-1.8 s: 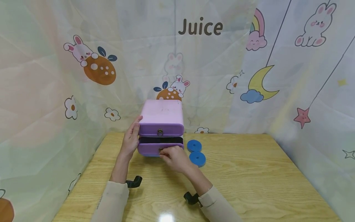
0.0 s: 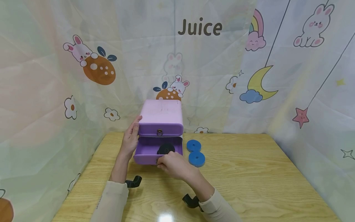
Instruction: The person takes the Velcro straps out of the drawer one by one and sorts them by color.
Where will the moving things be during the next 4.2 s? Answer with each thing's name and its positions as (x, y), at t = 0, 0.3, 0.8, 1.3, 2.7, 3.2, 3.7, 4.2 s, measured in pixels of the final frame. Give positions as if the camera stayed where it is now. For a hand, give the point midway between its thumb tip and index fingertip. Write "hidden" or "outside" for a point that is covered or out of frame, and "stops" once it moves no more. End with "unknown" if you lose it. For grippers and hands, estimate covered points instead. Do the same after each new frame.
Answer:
right hand: (159, 169) (159, 172) (158, 175) (154, 170) (163, 152) (164, 156) stops

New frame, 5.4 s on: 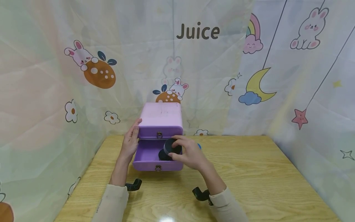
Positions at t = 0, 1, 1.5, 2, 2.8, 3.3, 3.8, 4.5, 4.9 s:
black Velcro strap roll: (172, 147) (193, 134) (198, 136) (202, 140) (207, 144) (208, 145) stops
right hand: (172, 153) (191, 139) (197, 139) (201, 142) (207, 146) (207, 148) (207, 149) (205, 141) (201, 136)

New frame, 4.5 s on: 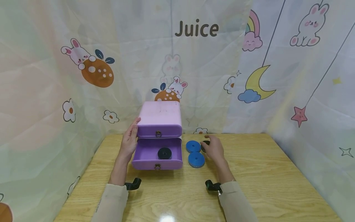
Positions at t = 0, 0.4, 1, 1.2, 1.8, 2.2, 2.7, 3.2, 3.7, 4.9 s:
right hand: (205, 140) (201, 135) (192, 129) (189, 130) (178, 136) (171, 139) (165, 143) (163, 149) (164, 153) (166, 158)

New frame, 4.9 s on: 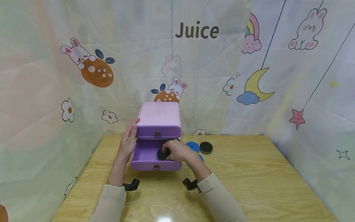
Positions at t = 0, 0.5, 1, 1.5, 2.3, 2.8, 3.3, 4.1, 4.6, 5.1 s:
black Velcro strap roll: (164, 154) (163, 152) (164, 150) (166, 147) (175, 144) (181, 145) (191, 145) (200, 147) (205, 149) (210, 155)
right hand: (165, 159) (163, 155) (164, 155) (166, 152) (176, 149) (182, 150) (191, 149) (200, 152) (204, 154) (209, 158)

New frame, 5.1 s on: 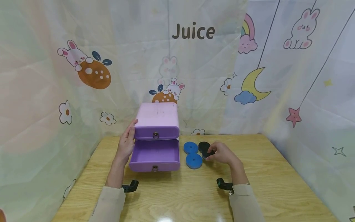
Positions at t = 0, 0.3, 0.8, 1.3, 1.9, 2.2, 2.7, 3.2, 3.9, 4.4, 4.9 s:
right hand: (208, 157) (209, 159) (209, 161) (210, 162) (204, 150) (202, 147) (193, 142) (187, 145) (179, 149) (172, 155) (166, 160)

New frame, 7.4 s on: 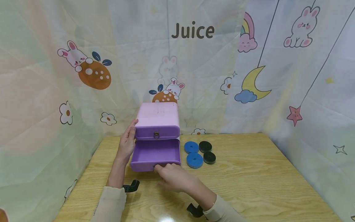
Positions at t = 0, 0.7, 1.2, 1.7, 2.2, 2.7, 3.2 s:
purple drawer with metal pull: (155, 159) (156, 158) (156, 154) (157, 150) (157, 147) (157, 146) (158, 144)
right hand: (157, 181) (155, 173) (156, 164) (158, 156) (158, 154) (158, 149) (158, 148)

